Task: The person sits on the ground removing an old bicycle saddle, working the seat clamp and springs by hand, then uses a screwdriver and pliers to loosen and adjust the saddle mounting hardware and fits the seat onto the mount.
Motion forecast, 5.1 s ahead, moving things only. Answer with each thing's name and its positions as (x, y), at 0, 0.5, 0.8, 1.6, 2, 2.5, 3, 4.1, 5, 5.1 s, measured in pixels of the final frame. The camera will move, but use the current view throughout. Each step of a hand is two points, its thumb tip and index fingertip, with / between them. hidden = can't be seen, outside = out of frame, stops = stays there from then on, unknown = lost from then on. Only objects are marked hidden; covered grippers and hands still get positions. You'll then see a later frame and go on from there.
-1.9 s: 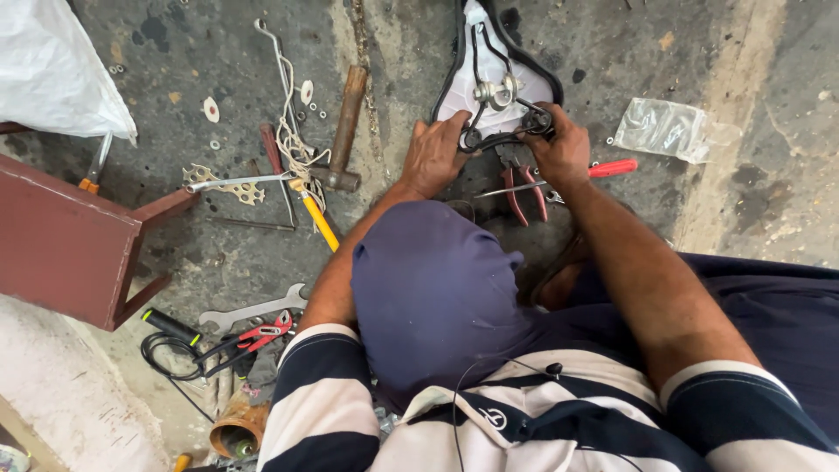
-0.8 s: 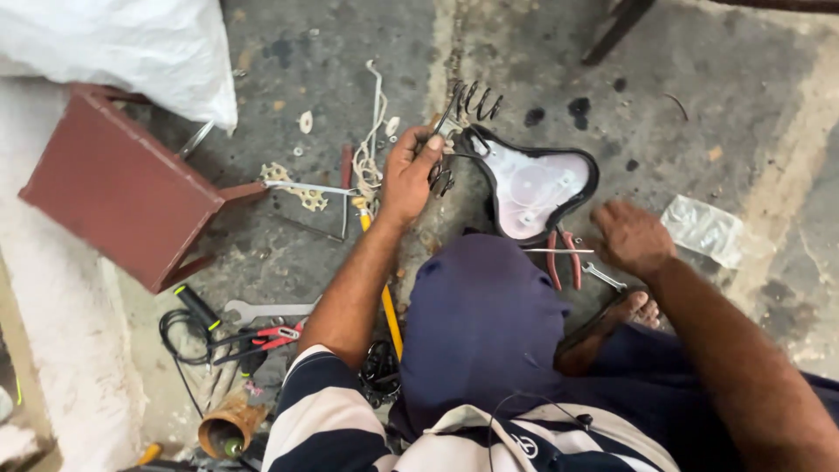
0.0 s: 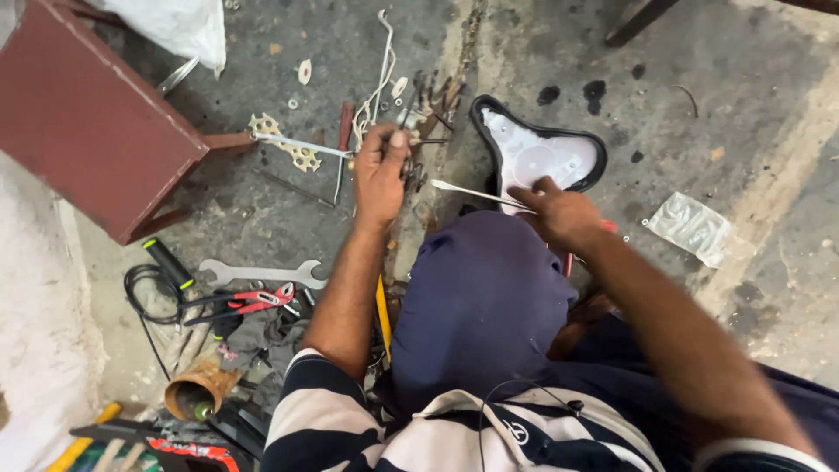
black bicycle saddle with white underside: (537, 156) (601, 136) (641, 157) (645, 139) stops
saddle spring and clamp assembly: (422, 126) (457, 136) (465, 136) (478, 151) (496, 171) (495, 166) (488, 147) (476, 140) (456, 123) (452, 120)
long red-handled screwdriver: (524, 206) (592, 203) (642, 210) (679, 157) (696, 163) (663, 167) (630, 160) (609, 142) (642, 117) (634, 150)
red-handled combination pliers: (568, 262) (560, 216) (572, 209) stops
left hand: (401, 136)/(406, 137) (438, 148)/(443, 144) (458, 145)/(445, 139) (474, 160)/(463, 156) (487, 185)/(456, 184) (486, 171)/(458, 170) (478, 144)/(462, 149) (468, 137)/(462, 124) (447, 110)/(441, 125) (439, 102)/(431, 128)
right hand: (516, 217)/(510, 188) (583, 202)/(594, 202) (646, 226)/(640, 204) (747, 182)/(721, 151) (750, 176)/(727, 149) (700, 193)/(670, 158) (680, 199)/(656, 153) (650, 178)/(627, 137) (678, 168)/(651, 115) (670, 194)/(646, 148)

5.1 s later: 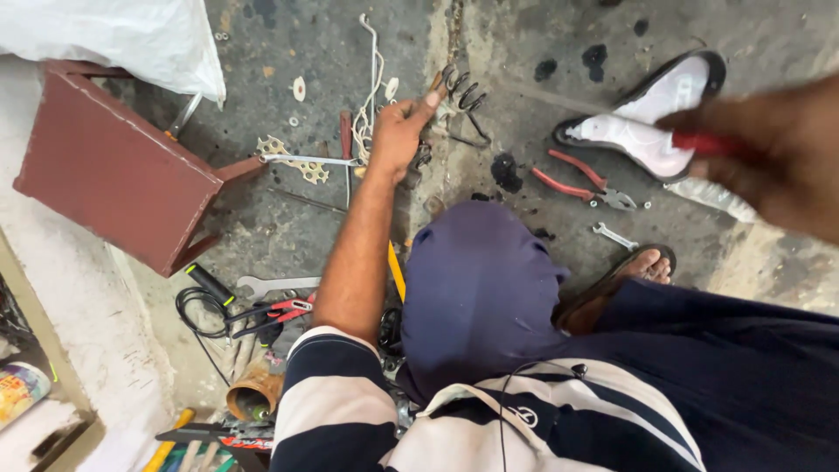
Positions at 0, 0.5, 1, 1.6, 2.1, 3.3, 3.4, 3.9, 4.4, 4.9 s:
saddle spring and clamp assembly: (452, 110) (451, 113) (469, 119) (473, 121) (480, 121) (475, 119) (485, 119) (488, 117) stops
long red-handled screwdriver: (636, 126) (588, 145) (621, 129) (605, 148) (663, 118) (575, 149) (599, 136) (594, 141) (600, 126) (602, 126)
left hand: (437, 94)/(433, 120) (436, 89)/(439, 116) (461, 108)/(445, 137) (468, 113)/(457, 133) (474, 115)/(465, 114) (468, 108)/(465, 113) (480, 110)/(474, 103) (485, 110)/(474, 105) (485, 105)/(477, 103) (483, 101)/(473, 106)
right hand: (679, 166)/(650, 120) (636, 192)/(619, 154) (668, 171)/(648, 130) (655, 176)/(640, 145) (714, 146)/(680, 113) (620, 188)/(600, 152) (637, 171)/(611, 135) (643, 183)/(631, 151) (670, 171)/(629, 126) (659, 169)/(631, 123)

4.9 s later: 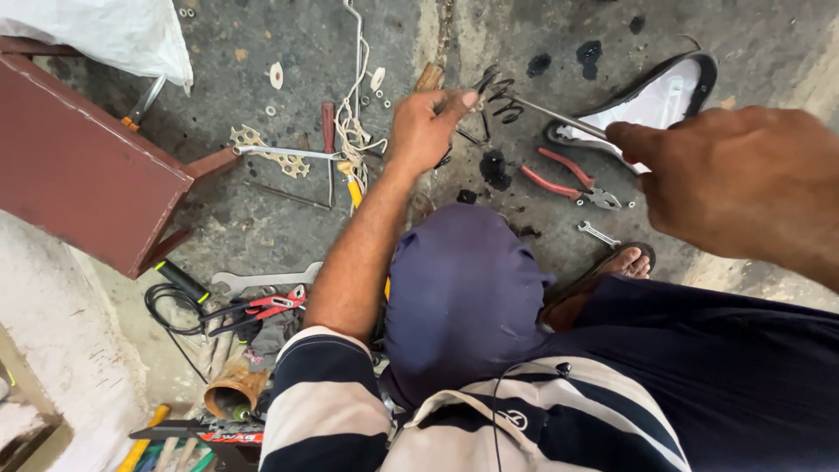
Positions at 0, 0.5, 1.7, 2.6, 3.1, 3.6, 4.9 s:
saddle spring and clamp assembly: (477, 106) (460, 106) (511, 109) (526, 114) (535, 111) (539, 112) (501, 114)
long red-handled screwdriver: (596, 132) (563, 142) (611, 158) (579, 149) (571, 168) (583, 154) (572, 170)
left hand: (473, 96)/(461, 99) (454, 88)/(441, 116) (492, 79)/(499, 75) (542, 92)/(510, 116) (541, 96)/(531, 89) (538, 102)/(539, 97) (503, 120)/(516, 96)
right hand: (652, 181)/(625, 130) (631, 207)/(587, 151) (670, 206)/(633, 155) (653, 177)/(616, 139) (669, 202)/(622, 175) (674, 196)/(629, 159) (644, 228)/(604, 175)

